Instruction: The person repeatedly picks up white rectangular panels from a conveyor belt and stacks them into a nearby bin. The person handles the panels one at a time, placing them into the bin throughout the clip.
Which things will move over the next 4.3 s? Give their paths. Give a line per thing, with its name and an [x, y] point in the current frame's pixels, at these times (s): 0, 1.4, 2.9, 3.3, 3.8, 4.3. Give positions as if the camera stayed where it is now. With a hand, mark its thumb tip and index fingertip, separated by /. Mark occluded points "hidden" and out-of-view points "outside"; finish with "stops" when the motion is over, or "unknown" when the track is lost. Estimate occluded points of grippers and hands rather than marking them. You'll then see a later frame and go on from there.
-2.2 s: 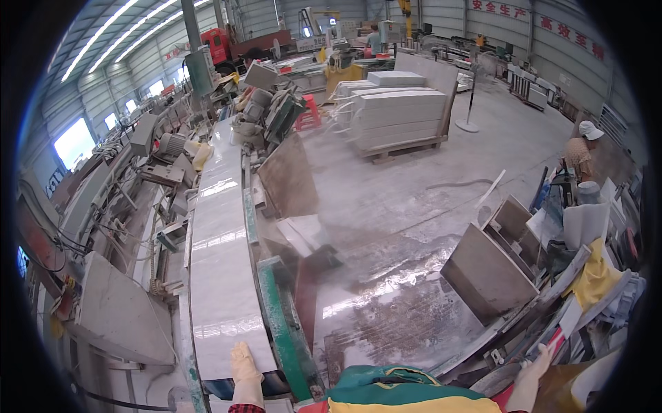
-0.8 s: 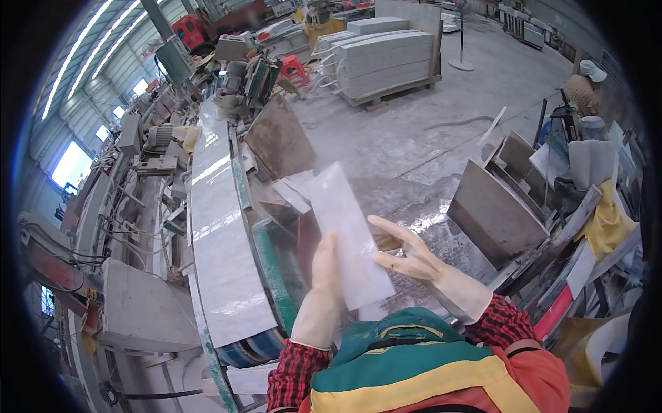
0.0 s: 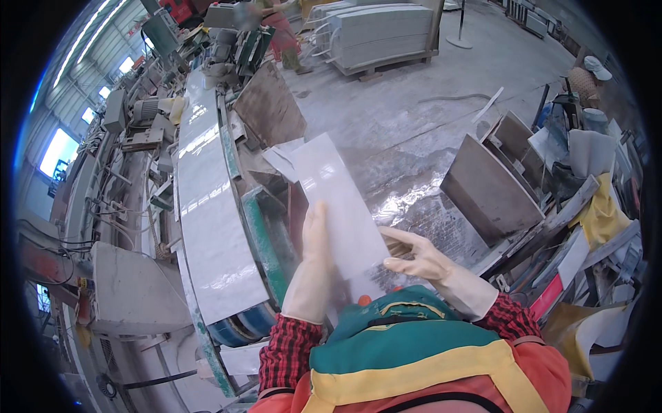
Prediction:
white rectangular stone panel: [339, 204] [309, 246] [245, 317] [241, 315] [237, 313] [237, 310]
left hand: [323, 201]/[330, 197] [309, 242]/[314, 230] [240, 327]/[238, 325] [239, 322]/[241, 322] [244, 329]/[226, 308] [242, 319]/[233, 295]
right hand: [390, 264]/[379, 232] [342, 233]/[333, 225] [386, 228]/[382, 222] [389, 231]/[385, 225] [465, 234]/[464, 227] [552, 274]/[564, 264]

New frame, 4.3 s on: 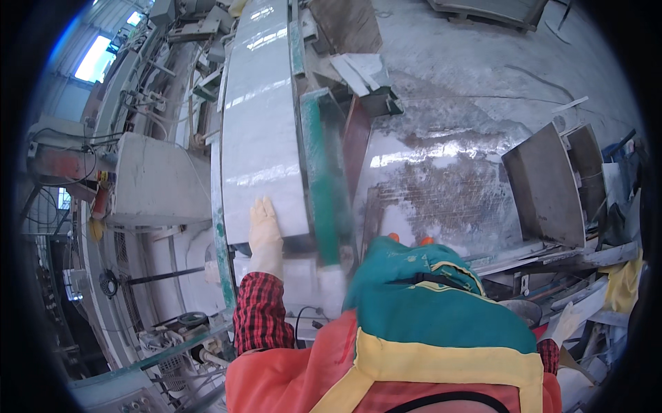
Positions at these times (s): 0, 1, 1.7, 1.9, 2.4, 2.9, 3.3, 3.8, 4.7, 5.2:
white rectangular stone panel: [266, 219] [264, 216] [265, 213] [264, 212] [264, 208] [264, 206] stops
white rectangular stone panel: [588, 308] [588, 308] [588, 308] [588, 308] [588, 308] [577, 315] [581, 315] [521, 185] [440, 162] [458, 168]
left hand: [267, 228]/[265, 200] [268, 218]/[261, 196] [269, 221]/[264, 193] [269, 221]/[263, 193] [274, 231]/[261, 190] [276, 227]/[263, 187] [275, 188]/[264, 172] [488, 184]/[477, 164] [409, 147]/[421, 147] [434, 154]/[444, 152]
right hand: [567, 306]/[580, 304] [556, 314]/[562, 322] [551, 318]/[557, 326] [550, 317]/[556, 326] [546, 320]/[553, 328] [535, 322]/[552, 333] [543, 323]/[555, 327] [485, 230]/[507, 203] [457, 209]/[469, 164] [483, 116]/[489, 95]

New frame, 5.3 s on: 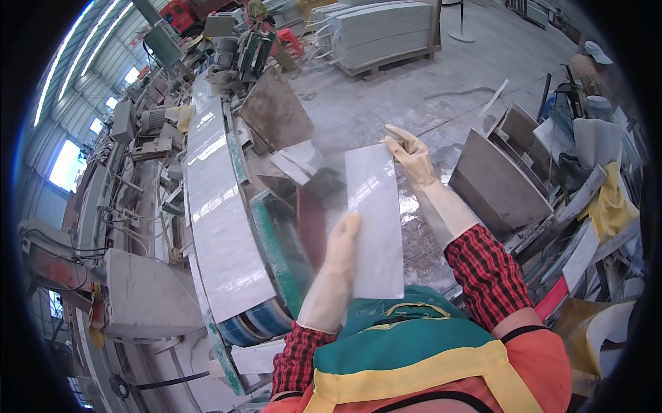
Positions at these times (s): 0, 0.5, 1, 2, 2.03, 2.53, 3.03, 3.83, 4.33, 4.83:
white rectangular stone panel: [375, 220] [354, 210] [387, 220] [375, 212] [370, 215] [282, 292] [252, 322] [249, 313] stops
left hand: [357, 216]/[367, 210] [338, 207]/[347, 203] [368, 193]/[362, 174] [374, 269]/[374, 234] [360, 261]/[363, 233] [268, 296]/[271, 288] [249, 332]/[251, 330] [246, 322]/[248, 319] stops
right hand: [386, 141]/[386, 130] [398, 261]/[390, 237] [406, 232]/[404, 214] [395, 219]/[390, 208] [390, 221]/[384, 210] [325, 282]/[315, 279] [415, 238]/[411, 232] [424, 245]/[421, 239] [416, 248]/[414, 243] [428, 249]/[426, 243]

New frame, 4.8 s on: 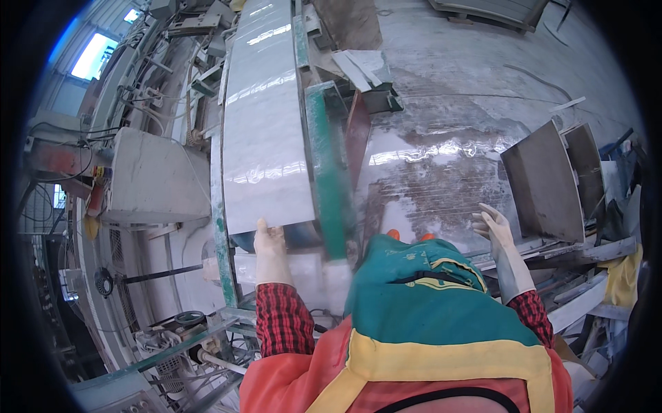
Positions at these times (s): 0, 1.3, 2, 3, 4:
white rectangular stone panel: [270, 209] [266, 208] [265, 201] [269, 192] [269, 192]
white rectangular stone panel: hidden [574, 306] [574, 313] [472, 175] [467, 157]
left hand: [259, 221]/[264, 217] [317, 194]/[292, 175] [315, 167]/[294, 153] [452, 152]/[457, 154] [451, 135]/[456, 132]
right hand: [484, 213]/[481, 205] [557, 298]/[567, 311] [549, 317]/[561, 322] [485, 201]/[490, 168] [488, 213]/[485, 186]

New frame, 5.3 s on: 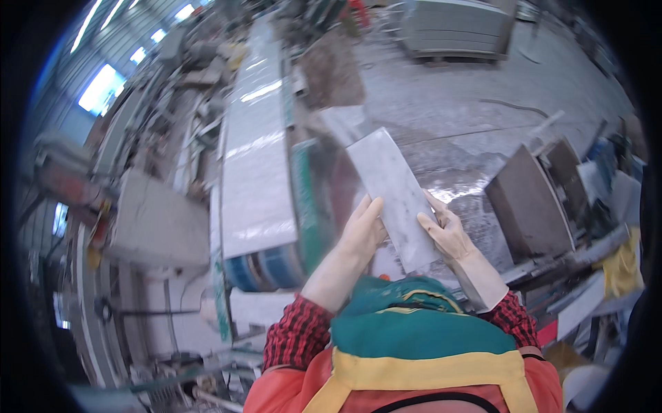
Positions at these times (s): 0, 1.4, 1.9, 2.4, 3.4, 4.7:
white rectangular stone panel: [395, 200] [265, 263] [265, 260] [265, 257] hidden [261, 247]
white rectangular stone panel: hidden hidden hidden hidden [575, 302] [418, 197]
left hand: [383, 203]/[388, 190] [258, 268]/[255, 266] [258, 264]/[257, 267] [253, 269]/[244, 271] [401, 181]/[394, 165] [409, 191]/[413, 184]
right hand: [422, 216]/[421, 193] [433, 224]/[429, 215] [431, 222]/[427, 212] [513, 263]/[519, 252] [534, 318]/[555, 322] [430, 233]/[435, 205]

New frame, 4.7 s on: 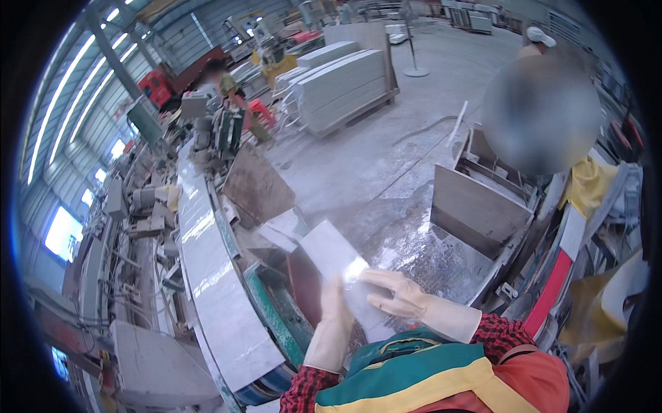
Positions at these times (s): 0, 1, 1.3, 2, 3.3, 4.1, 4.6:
white rectangular stone panel: [350, 277] [313, 283] [336, 272] [357, 275] [278, 383] [270, 379] [271, 378]
left hand: [341, 275]/[343, 267] [303, 282]/[313, 272] [330, 276]/[331, 261] [330, 262]/[321, 249] [271, 394]/[276, 387] [263, 382]/[268, 393] [261, 382]/[268, 392]
right hand: [371, 300]/[364, 276] [357, 316]/[345, 291] [358, 281]/[354, 263] [377, 282]/[371, 270] [366, 289]/[360, 280] [370, 288]/[366, 279] [360, 297]/[355, 288]

